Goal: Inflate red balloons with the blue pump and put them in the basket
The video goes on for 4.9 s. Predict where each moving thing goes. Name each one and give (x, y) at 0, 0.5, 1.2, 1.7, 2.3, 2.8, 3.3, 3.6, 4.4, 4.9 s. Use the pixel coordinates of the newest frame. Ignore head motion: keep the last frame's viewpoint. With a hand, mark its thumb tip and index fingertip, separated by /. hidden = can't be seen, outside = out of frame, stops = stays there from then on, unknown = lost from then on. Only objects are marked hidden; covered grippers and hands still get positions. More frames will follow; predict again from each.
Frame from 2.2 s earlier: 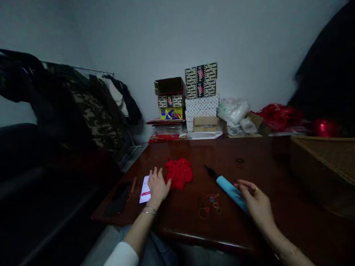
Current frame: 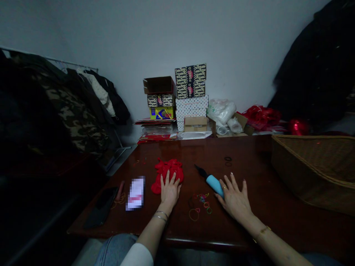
red balloon: hidden hidden (188, 176) (187, 174) (188, 174) (180, 166) stops
left hand: (180, 185)/(181, 180) (184, 190)/(188, 189) (191, 180)/(186, 176) (187, 175)/(188, 174) (188, 172)/(186, 169) (178, 166)/(176, 164) (181, 164)/(179, 163) (184, 163)/(179, 166) (183, 164)/(187, 163) (185, 166)/(187, 164)
right hand: (218, 193)/(221, 180) (221, 191)/(223, 180) (225, 190)/(225, 181) (224, 190)/(226, 181) (224, 191)/(225, 182) (221, 194)/(219, 180) (221, 194)/(219, 182) (221, 194)/(218, 182) (218, 196)/(217, 183) (217, 196)/(217, 183)

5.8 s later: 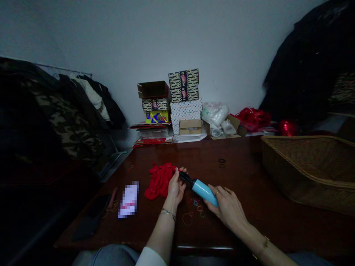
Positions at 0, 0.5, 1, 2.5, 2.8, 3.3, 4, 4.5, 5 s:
blue hand pump: (203, 191) (200, 193) (199, 194) (198, 194) (198, 193) (199, 192) (198, 191) (209, 198) (204, 195)
red balloon: (175, 170) (169, 168) (169, 169) (168, 167) (158, 160) (163, 159) (165, 163) (164, 165) (171, 168)
left hand: (177, 169)/(181, 168) (171, 167)/(177, 172) (171, 168)/(177, 171) (173, 166)/(176, 170) (165, 160)/(168, 165) (169, 161)/(172, 166) (173, 164)/(175, 168) (172, 165)/(175, 169) (180, 170)/(183, 175)
right hand: (208, 199)/(208, 185) (206, 203)/(205, 187) (205, 203)/(205, 187) (206, 204)/(203, 188) (207, 206)/(205, 188) (209, 204)/(204, 188) (206, 202)/(204, 185) (218, 212)/(217, 194) (209, 203)/(208, 187)

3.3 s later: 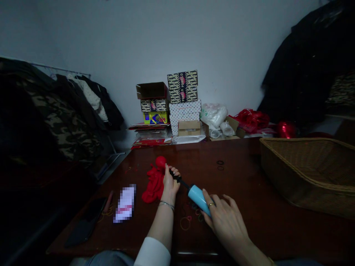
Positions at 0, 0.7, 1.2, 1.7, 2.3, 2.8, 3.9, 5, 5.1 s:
blue hand pump: (197, 197) (196, 195) (207, 203) (202, 199) (207, 202) (198, 194) (199, 193) (203, 197) (201, 194)
red balloon: (161, 162) (162, 166) (162, 168) (169, 171) (163, 168) (167, 167) (168, 166) stops
left hand: (167, 164)/(170, 168) (170, 167)/(173, 171) (169, 168)/(173, 172) (178, 173)/(181, 178) (170, 167)/(173, 171) (177, 168)/(181, 173) (173, 168)/(180, 172) (175, 166)/(179, 171) (178, 167)/(181, 171)
right hand: (207, 209)/(202, 192) (204, 207)/(202, 189) (217, 218)/(215, 199) (207, 208)/(206, 191) (215, 216)/(214, 196) (203, 206)/(203, 186) (205, 202)/(205, 187) (210, 208)/(210, 190) (208, 205)/(208, 187)

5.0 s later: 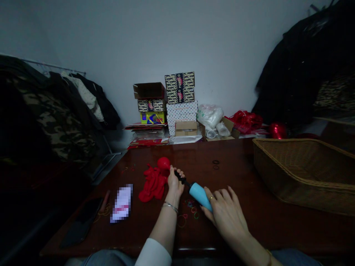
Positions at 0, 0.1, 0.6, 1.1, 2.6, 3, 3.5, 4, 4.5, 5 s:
blue hand pump: (199, 194) (197, 192) (195, 193) (201, 197) (196, 194) (195, 196) (203, 201) (195, 194) (202, 201) (200, 198)
right hand: (205, 205)/(205, 188) (202, 202)/(203, 185) (201, 203)/(201, 186) (210, 209)/(209, 191) (203, 204)/(202, 187) (202, 206)/(202, 190) (214, 218)/(212, 197) (200, 204)/(200, 186) (212, 219)/(211, 198) (208, 211)/(207, 192)

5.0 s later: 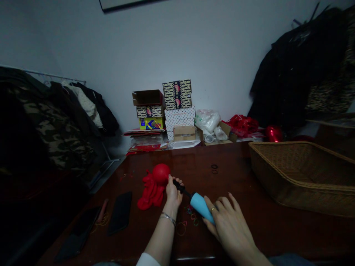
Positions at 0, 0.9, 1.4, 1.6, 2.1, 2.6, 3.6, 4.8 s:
blue hand pump: (199, 204) (194, 201) (200, 205) (199, 203) (193, 200) (198, 206) (195, 204) (192, 202)
left hand: (170, 175)/(174, 178) (173, 173)/(175, 179) (164, 170)/(169, 175) (165, 171)/(170, 175) (172, 175)/(175, 180) (166, 172)/(168, 176) (169, 174)/(172, 179) (171, 176)/(173, 180)
right hand: (207, 217)/(205, 198) (202, 215)/(199, 194) (212, 223)/(210, 202) (209, 219)/(206, 198) (199, 211)/(197, 192) (211, 225)/(208, 204) (205, 218)/(202, 198) (201, 216)/(199, 196)

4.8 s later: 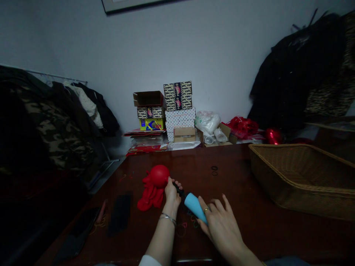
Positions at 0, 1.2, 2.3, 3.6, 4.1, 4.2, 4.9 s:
blue hand pump: (193, 204) (198, 205) (199, 208) (200, 210) (196, 203) (195, 202) (200, 210)
red balloon: (160, 176) (154, 171) (153, 171) (155, 173) (163, 173) (164, 173) (157, 173)
left hand: (171, 177)/(174, 181) (167, 174)/(169, 177) (166, 174)/(166, 176) (167, 175)/(168, 178) (175, 177)/(177, 181) (176, 177)/(179, 182) (168, 174)/(170, 178)
right hand: (202, 218)/(200, 198) (208, 223)/(206, 201) (212, 226)/(208, 204) (212, 229)/(209, 207) (204, 217)/(201, 197) (202, 214)/(200, 196) (212, 230)/(209, 207)

